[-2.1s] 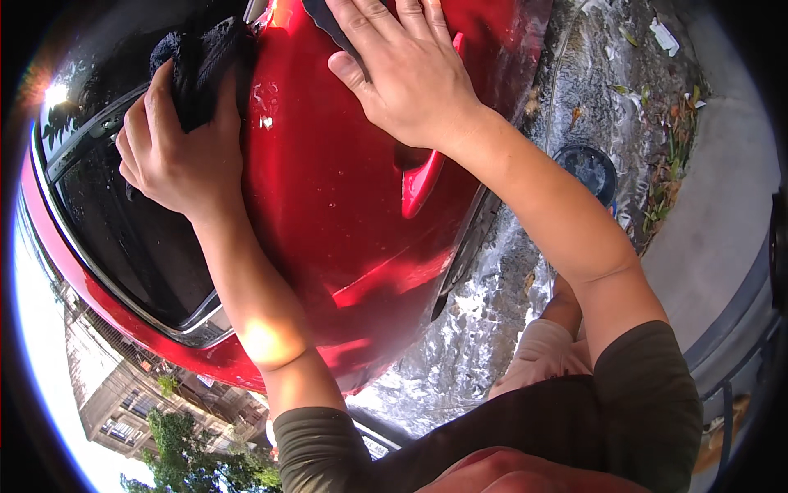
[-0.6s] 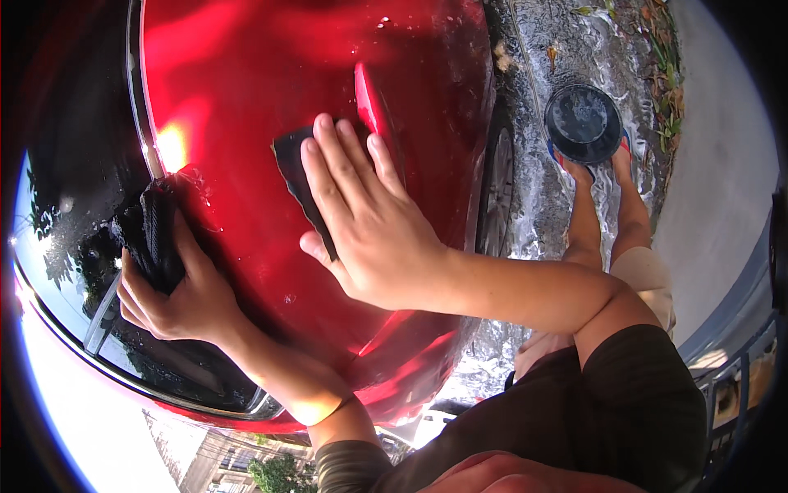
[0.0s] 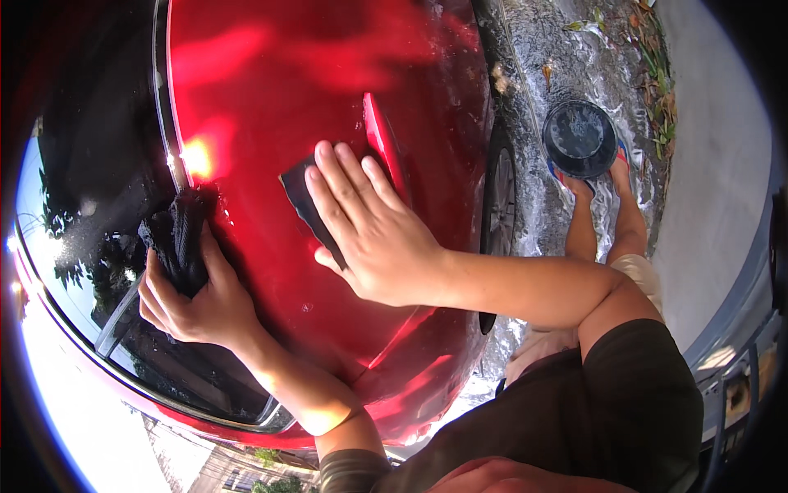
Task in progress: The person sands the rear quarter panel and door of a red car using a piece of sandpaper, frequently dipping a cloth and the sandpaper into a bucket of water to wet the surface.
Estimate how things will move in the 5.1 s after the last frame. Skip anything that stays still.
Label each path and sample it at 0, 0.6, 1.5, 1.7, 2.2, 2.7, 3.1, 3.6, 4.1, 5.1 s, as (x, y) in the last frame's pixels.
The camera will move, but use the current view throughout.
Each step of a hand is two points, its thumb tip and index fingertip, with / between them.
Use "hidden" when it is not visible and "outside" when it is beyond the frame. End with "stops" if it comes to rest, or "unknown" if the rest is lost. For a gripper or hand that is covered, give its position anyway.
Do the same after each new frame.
dark cloth: (179, 238) (187, 214) (192, 215) (194, 239) (202, 209) (362, 388) (283, 1) (338, 359) (448, 290) (465, 76)
black sandpaper on a yellow sponge pad: (310, 200) hidden hidden (278, 214) (305, 203) outside outside outside outside outside
left hand: (197, 228)/(158, 248) (208, 208)/(162, 215) (210, 214)/(164, 219) (212, 231)/(169, 234) (231, 209)/(172, 205) (350, 361)/(358, 391) outside (318, 321)/(338, 369) (420, 292)/(447, 274) (470, 64)/(456, 86)
right hand: (320, 263)/(317, 177) outside outside (282, 224)/(235, 165) (326, 237)/(274, 179) outside outside outside outside outside

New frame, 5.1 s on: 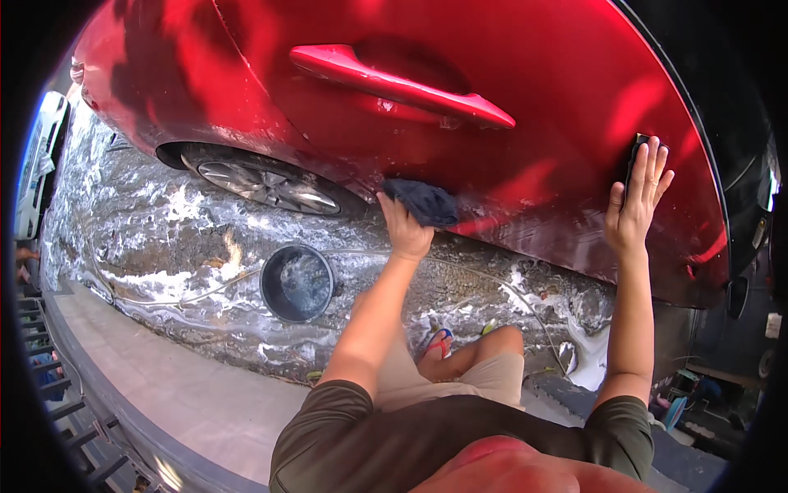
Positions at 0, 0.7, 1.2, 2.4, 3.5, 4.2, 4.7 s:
dark cloth: (422, 201) (420, 259) (314, 241) hidden (636, 48) hidden hidden
black sandpaper on a yellow sponge pad: (637, 164) (544, 88) (535, 124) hidden (653, 205) (526, 298) (579, 282)
left hand: (431, 210)/(417, 190) (422, 236)/(401, 232) (321, 240)/(306, 244) (362, 258)/(332, 251) (636, 80)/(658, 33) (704, 109)/(718, 92) (667, 115)/(714, 114)
right hand: (622, 182)/(646, 146) (531, 107)/(558, 42) (500, 139)/(527, 95) (650, 167)/(682, 167) (628, 196)/(662, 202) (537, 295)/(545, 285) (589, 288)/(600, 278)

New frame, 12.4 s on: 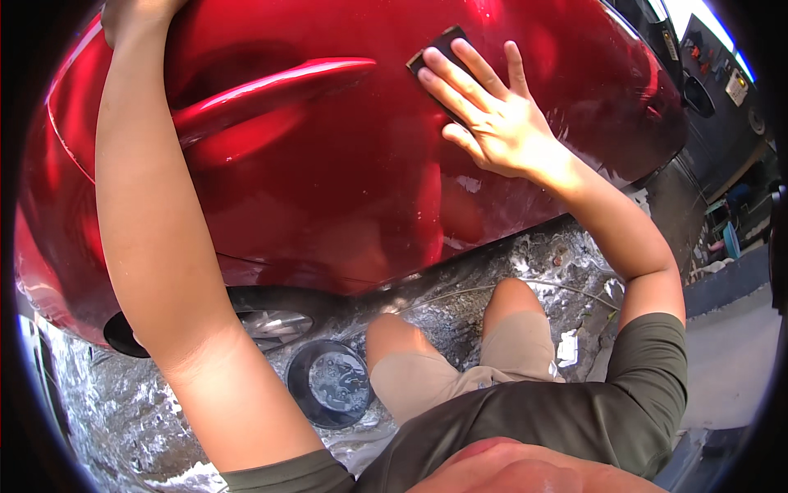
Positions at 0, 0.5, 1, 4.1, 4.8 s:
black sandpaper on a yellow sponge pad: (443, 64) (367, 116) hidden (492, 18) (607, 88)
right hand: (434, 123)/(407, 70) (401, 131)/(386, 73) (590, 71)/(609, 58) (486, 61)/(501, 15) (626, 98)/(616, 77)

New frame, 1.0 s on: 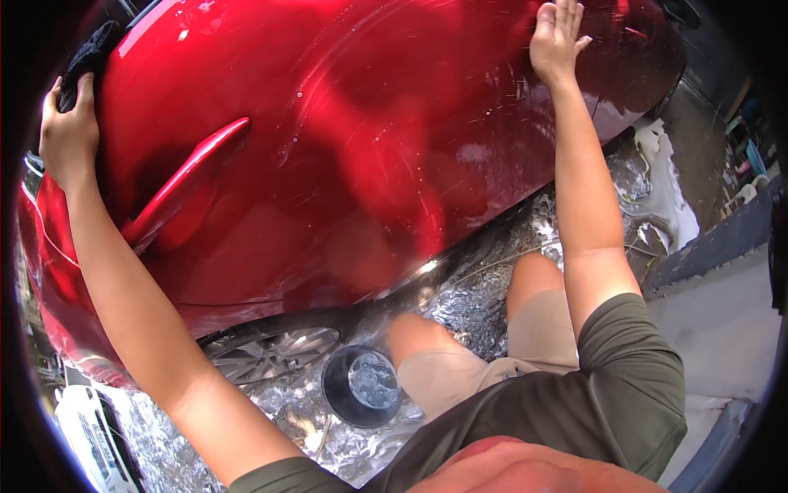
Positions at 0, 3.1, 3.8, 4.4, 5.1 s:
dark cloth: (89, 59) (94, 48) (115, 28) (130, 15) (85, 67)
black sandpaper on a yellow sponge pad: hidden outside (567, 20) hidden hidden
right hand: (535, 7)/outside (396, 44)/outside (591, 25)/(573, 4) outside outside

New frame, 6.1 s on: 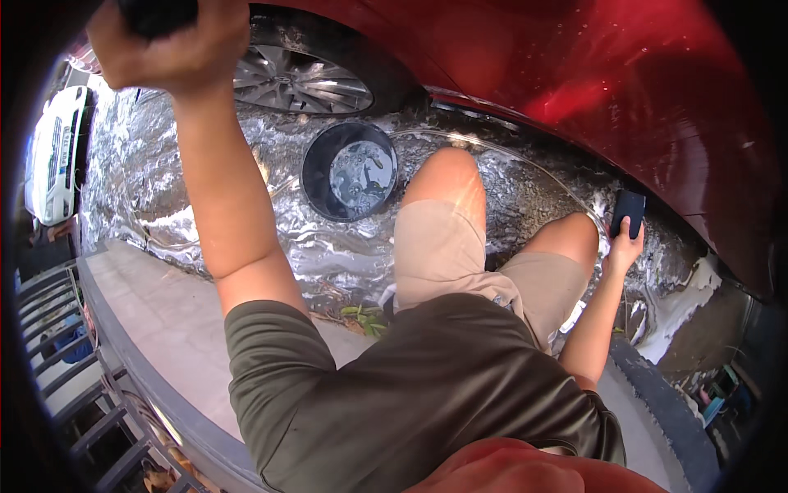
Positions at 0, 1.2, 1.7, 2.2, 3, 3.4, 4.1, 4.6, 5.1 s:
dark cloth: (158, 15) hidden hidden hidden hidden hidden hidden hidden (228, 64)
black sandpaper on a yellow sponge pad: (628, 213) (535, 158) (589, 181) (604, 191) (584, 177) (591, 182) (606, 229) (579, 197) (607, 205)
right hand: (630, 217)/(634, 215) (547, 180)/(554, 163) (603, 206)/(596, 151) (615, 213)/(617, 164) (602, 225)/(604, 180) (610, 188)/(597, 152) (625, 237)/(618, 212) (605, 206)/(596, 179) (626, 215)/(623, 190)

